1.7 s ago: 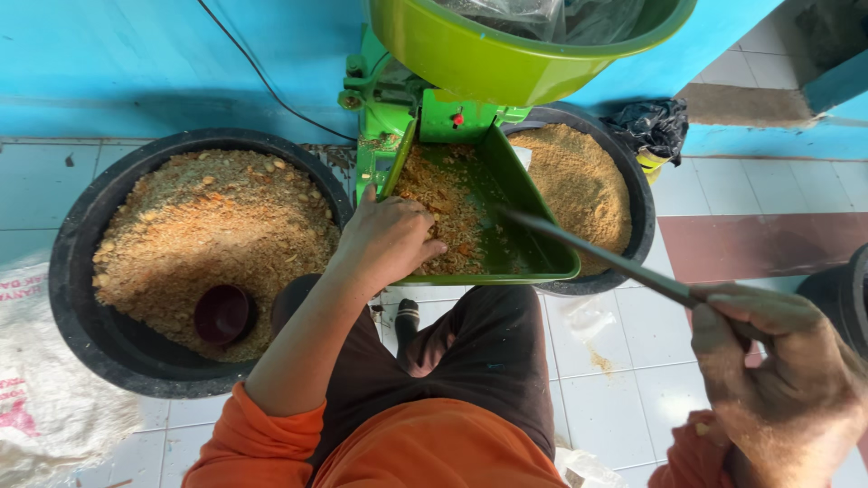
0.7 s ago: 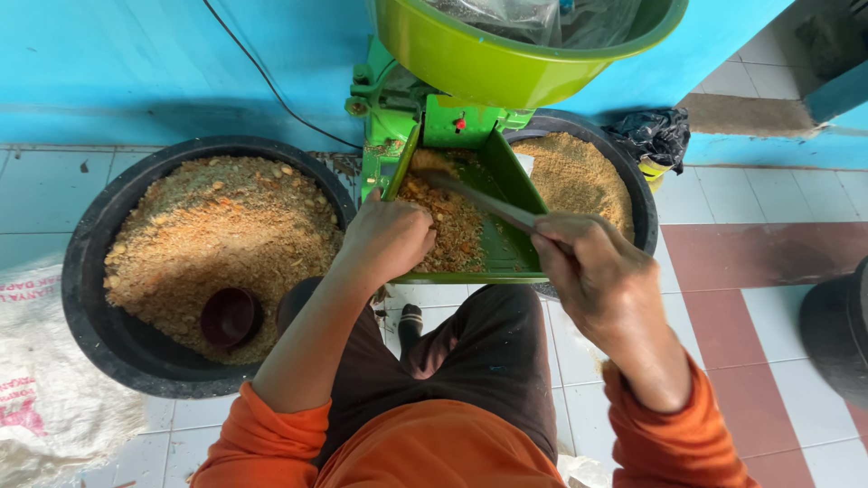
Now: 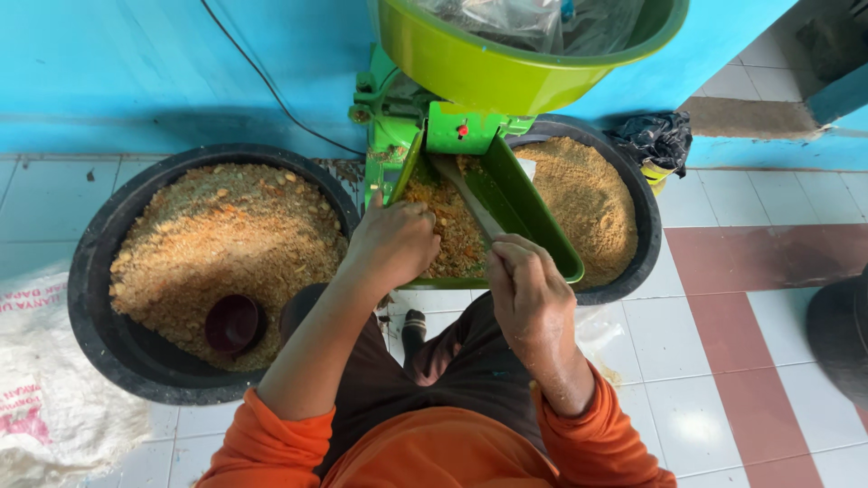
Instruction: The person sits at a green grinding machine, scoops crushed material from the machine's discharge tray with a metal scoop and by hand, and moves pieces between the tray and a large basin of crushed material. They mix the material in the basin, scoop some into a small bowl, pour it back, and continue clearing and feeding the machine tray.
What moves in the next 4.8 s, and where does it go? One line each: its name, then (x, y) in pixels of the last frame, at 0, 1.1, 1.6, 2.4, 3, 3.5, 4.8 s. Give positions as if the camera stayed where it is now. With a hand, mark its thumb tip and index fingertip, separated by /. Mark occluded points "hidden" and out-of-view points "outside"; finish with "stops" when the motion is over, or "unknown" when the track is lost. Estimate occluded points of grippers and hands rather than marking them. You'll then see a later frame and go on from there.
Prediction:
long wooden spatula: (477, 211) (523, 248) (554, 231) (495, 221) (504, 223) (492, 219) (502, 204)
left hand: (435, 238)/(420, 232) (390, 274)/(384, 255) (402, 210)/(386, 222) (412, 223)/(413, 214) stops
right hand: (490, 252)/(500, 245) (575, 290)/(595, 277) (608, 273)/(627, 263) (524, 266)/(537, 260) (510, 260)/(516, 252) (503, 273)/(515, 266) (513, 242)/(520, 229)

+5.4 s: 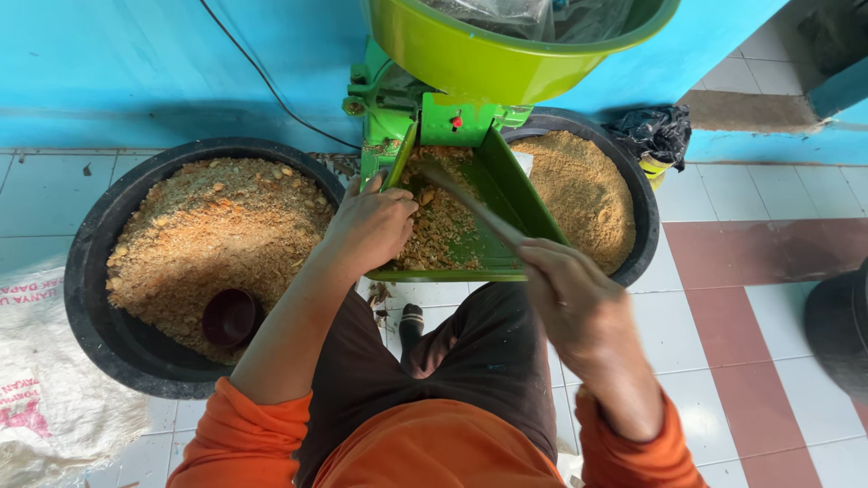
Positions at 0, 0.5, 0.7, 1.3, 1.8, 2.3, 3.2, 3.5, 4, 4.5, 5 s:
long wooden spatula: (488, 217) (504, 206) (551, 233) (514, 216) (492, 204) (494, 201) (493, 187) (610, 211) (672, 211) (669, 220) (651, 231)
left hand: (406, 220)/(411, 205) (404, 219)/(412, 207) (405, 197)/(408, 186) (395, 238)/(393, 241) (410, 208)/(414, 208) (409, 224)/(404, 210) (401, 229)/(405, 223) (396, 261)/(408, 270) (477, 276)/(508, 265) (478, 228)/(494, 214) (450, 215)/(430, 206)
right hand: (531, 274)/(533, 256) (536, 251)/(535, 231) (614, 292)/(614, 269) (571, 240)/(568, 226) (503, 250)/(521, 249) (521, 237)/(539, 230) (538, 210)/(532, 209) (702, 233)/(689, 209) (787, 261)/(783, 238) (795, 270)/(789, 254) (772, 275)/(765, 252)

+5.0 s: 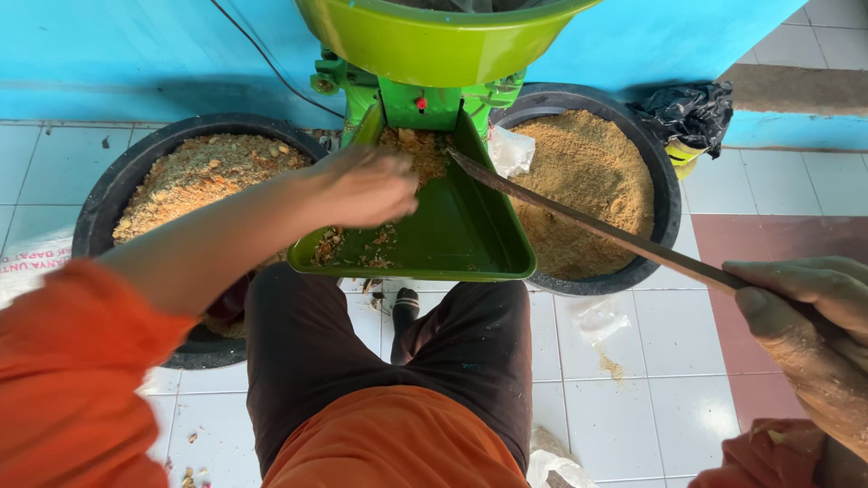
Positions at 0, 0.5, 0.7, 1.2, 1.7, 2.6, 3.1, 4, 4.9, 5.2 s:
long wooden spatula: (617, 236) (565, 237) (548, 232) (284, 40) (157, 41) (320, 185) (508, 195) (444, 187) (422, 208) (425, 192)
left hand: (407, 206)/(389, 195) (413, 177)/(398, 158) (464, 237)/(466, 200) (319, 140)/(326, 142) (268, 136)/(291, 138) (341, 161)/(343, 151) (465, 187)/(457, 172) (395, 224)/(387, 204) (390, 222)/(381, 219) (388, 223)/(379, 221)
right hand: (748, 299)/(746, 270) (668, 273)/(667, 247) (610, 246)/(625, 227) (395, 248)/(375, 259) (382, 192)/(367, 163) (413, 185)/(409, 171) (507, 232)/(532, 200) (470, 228)/(475, 219) (468, 264)/(478, 262) (446, 246)/(449, 231)

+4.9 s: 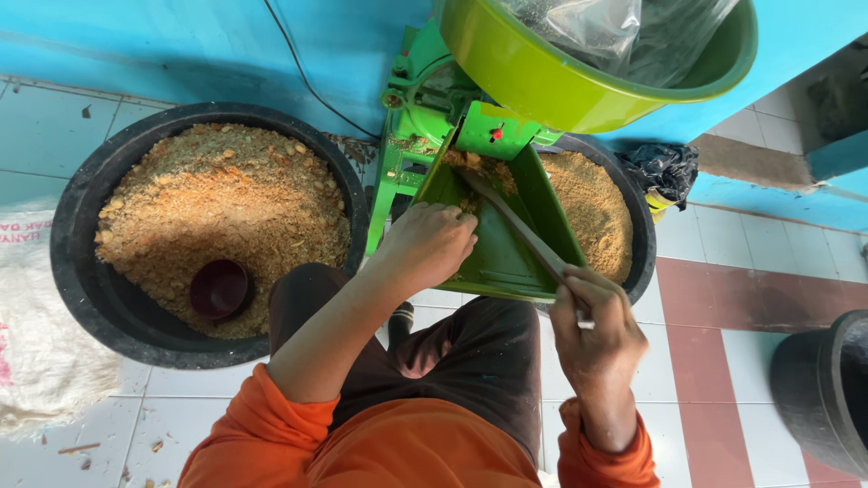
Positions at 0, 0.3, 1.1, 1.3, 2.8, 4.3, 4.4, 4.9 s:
long wooden spatula: (525, 233) (527, 219) (512, 208) (511, 208) (527, 220) (598, 230) (597, 250) (844, 72)
left hand: (473, 241)/(462, 236) (470, 241)/(460, 238) (471, 241)/(460, 235) (471, 242)/(459, 236) (472, 240)/(457, 240) (472, 237)/(462, 227) (467, 234)/(460, 221) (457, 248)/(458, 222)
right hand: (564, 288)/(579, 287) (541, 269)/(547, 256) (516, 250)/(519, 229) (513, 249)/(518, 228) (536, 257)/(538, 237) (683, 287)/(698, 283) (661, 289)/(672, 287) (722, 399)/(743, 394)

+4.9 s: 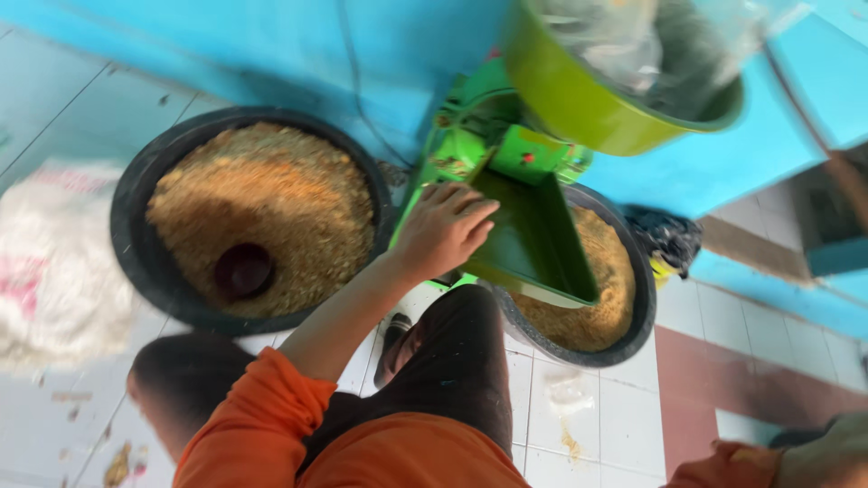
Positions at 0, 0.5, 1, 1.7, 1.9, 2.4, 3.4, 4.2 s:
small dark maroon bowl: (244, 271) (244, 271) (244, 271) (203, 264) (190, 263) (244, 217) (193, 219) (154, 194)
left hand: (488, 226)/(493, 202) (191, 221)/(156, 216) (248, 241)/(238, 236) (241, 216)/(226, 213) (235, 213)/(220, 210) (237, 212)/(221, 208) (246, 221)/(233, 216) (250, 225)/(237, 220)

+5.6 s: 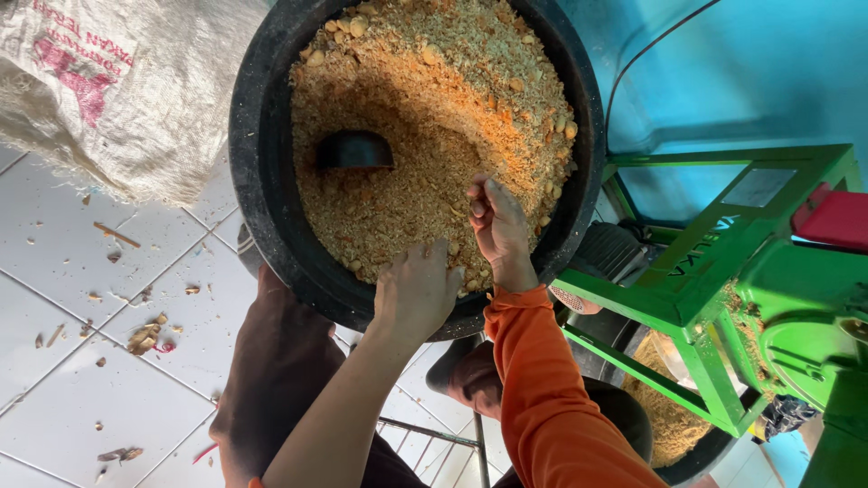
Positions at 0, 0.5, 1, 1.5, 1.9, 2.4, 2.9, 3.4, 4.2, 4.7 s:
small dark maroon bowl: (354, 150) (338, 148) (340, 199) (323, 127) (349, 216) (346, 189) (370, 217) (411, 208) (481, 267) (533, 338)
left hand: (458, 272)/(440, 250) (430, 283)/(425, 267) (433, 258)/(425, 248) (431, 260)/(422, 238) (444, 259)/(433, 231) (441, 272)/(433, 248) (442, 276)/(431, 252) (371, 235)/(364, 207) (506, 253)/(490, 191) (480, 237)/(462, 178)
right hand: (490, 170)/(475, 167) (368, 184)/(349, 125) (371, 221)/(316, 198) (358, 149)/(307, 120) (384, 223)/(330, 211) (369, 216)/(323, 192) (385, 228)/(346, 209) (418, 202)/(389, 178) (497, 253)/(493, 202) (550, 311)/(511, 247)

